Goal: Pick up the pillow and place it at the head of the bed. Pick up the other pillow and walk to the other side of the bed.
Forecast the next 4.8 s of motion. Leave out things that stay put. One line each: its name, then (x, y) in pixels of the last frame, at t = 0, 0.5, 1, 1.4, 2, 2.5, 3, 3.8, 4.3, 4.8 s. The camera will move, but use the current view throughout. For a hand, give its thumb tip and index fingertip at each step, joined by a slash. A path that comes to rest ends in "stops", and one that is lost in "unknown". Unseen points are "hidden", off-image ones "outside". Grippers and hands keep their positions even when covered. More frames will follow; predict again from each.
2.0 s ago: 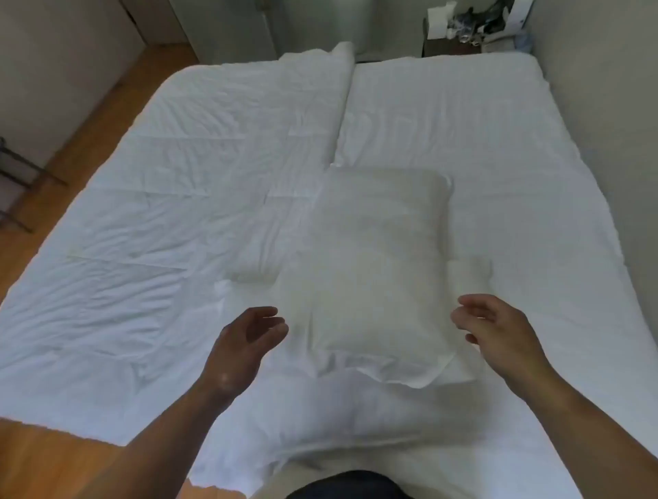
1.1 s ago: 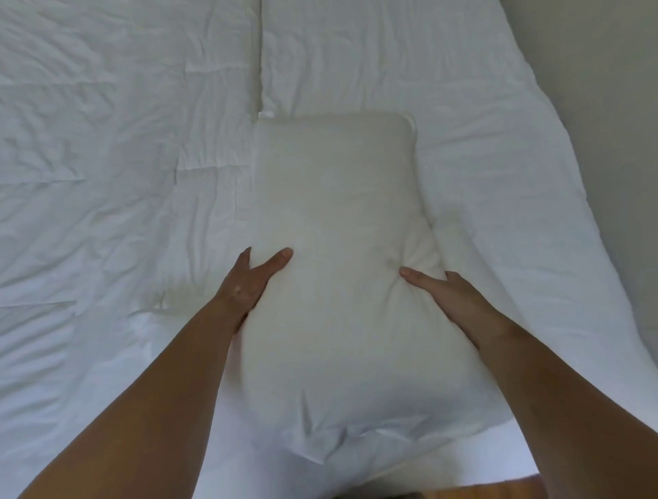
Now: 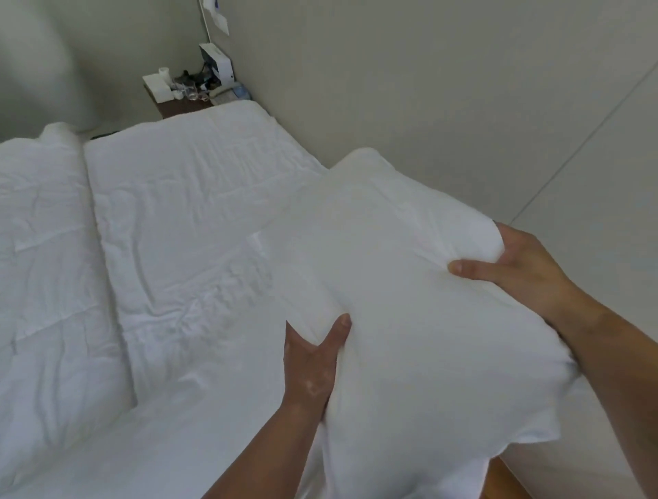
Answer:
white pillow: (411, 329) (463, 299) (457, 310) (451, 304) (443, 298) (462, 260) (457, 249) (449, 251) (455, 255) (455, 255)
left hand: (350, 314)/(318, 298) (438, 324)/(399, 312) (445, 306)/(403, 275) (427, 246)/(459, 223) (409, 242)/(416, 229) (426, 209)/(435, 192) (416, 192)/(415, 180) (411, 192)/(425, 169) (370, 264)/(350, 244) (331, 455)/(302, 457)
right hand: (448, 271)/(453, 231) (497, 270)/(492, 246) (513, 326)/(506, 303) (502, 334)/(500, 316) (504, 337)/(529, 335) (522, 292)/(541, 283) (528, 277)/(547, 281) (510, 279)/(539, 276) (471, 306)/(476, 282) (428, 383)/(415, 358)

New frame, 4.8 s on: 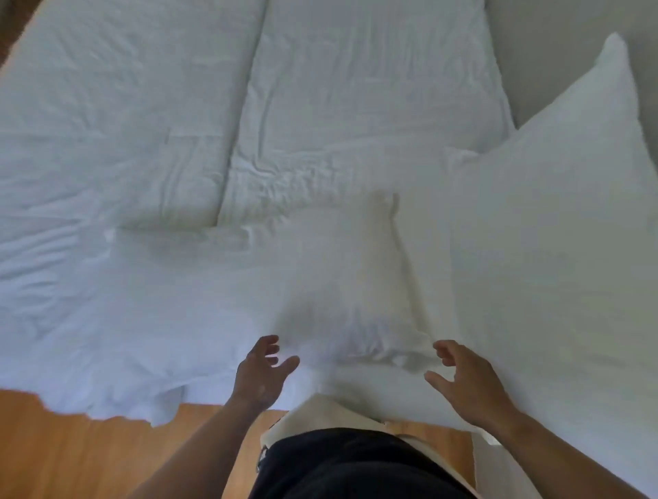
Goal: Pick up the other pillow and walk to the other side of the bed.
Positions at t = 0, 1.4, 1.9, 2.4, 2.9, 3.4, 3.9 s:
white pillow: (252, 293) (216, 300) (219, 344) outside outside outside outside
left hand: (297, 360)/(279, 343) (257, 321)/(254, 341) (203, 373)/(195, 379) outside outside outside outside
right hand: (425, 378)/(432, 348) (249, 254)/(257, 233) (249, 282)/(256, 268) (90, 425)/(111, 381) outside outside outside

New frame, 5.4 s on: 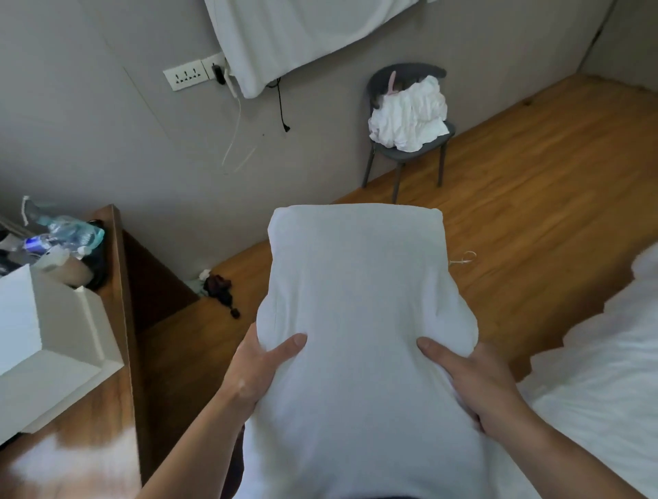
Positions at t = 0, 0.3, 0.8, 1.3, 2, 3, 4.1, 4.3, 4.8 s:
white pillow: (360, 348) (389, 243) (456, 157) (555, 100) outside outside outside outside outside
left hand: (306, 334)/(286, 309) (354, 223)/(340, 218) (437, 131)/(423, 117) (534, 79)/(522, 72) outside outside outside outside outside
right hand: (419, 338)/(431, 327) (438, 248)/(453, 245) (491, 171)/(507, 171) (592, 110)/(605, 119) outside outside outside outside outside

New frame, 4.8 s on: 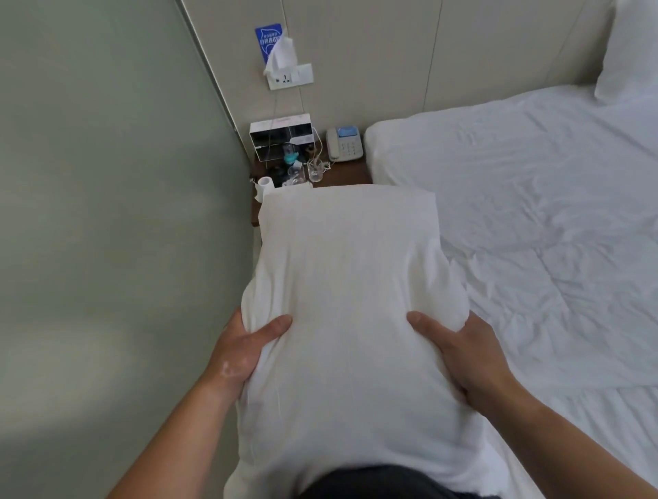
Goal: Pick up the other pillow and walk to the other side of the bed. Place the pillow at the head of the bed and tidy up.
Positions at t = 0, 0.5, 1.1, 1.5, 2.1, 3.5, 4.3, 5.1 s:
white pillow: (352, 327) (355, 207) (379, 146) (428, 111) (463, 90) (448, 125) (440, 67) (440, 79)
left hand: (293, 320)/(272, 297) (312, 184)/(297, 183) (348, 125)/(344, 117) (402, 93)/(400, 78) (461, 55)/(460, 56) (413, 107)/(409, 118) (411, 61)/(411, 55) (415, 63)/(411, 54)
right hand: (411, 314)/(424, 302) (398, 185)/(412, 185) (414, 129)/(428, 134) (464, 95)/(480, 101) (485, 89)/(496, 102) (464, 97)/(463, 97) (470, 49)/(481, 43) (471, 60)/(476, 49)

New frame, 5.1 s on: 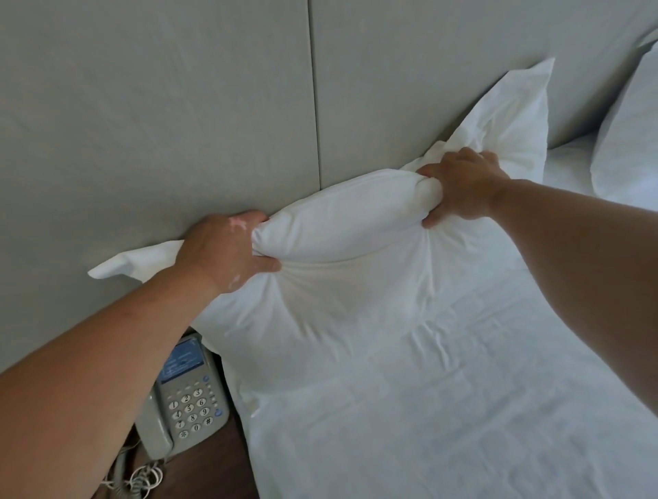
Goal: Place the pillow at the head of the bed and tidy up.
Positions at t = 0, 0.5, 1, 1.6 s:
white pillow: (355, 268) (359, 260) (354, 259) (359, 286)
left hand: (282, 264)/(266, 223) (229, 261)/(207, 250) (224, 249)/(200, 261) (232, 304)/(209, 257)
right hand: (418, 228)/(417, 178) (501, 161)/(460, 134) (487, 143)/(469, 140) outside

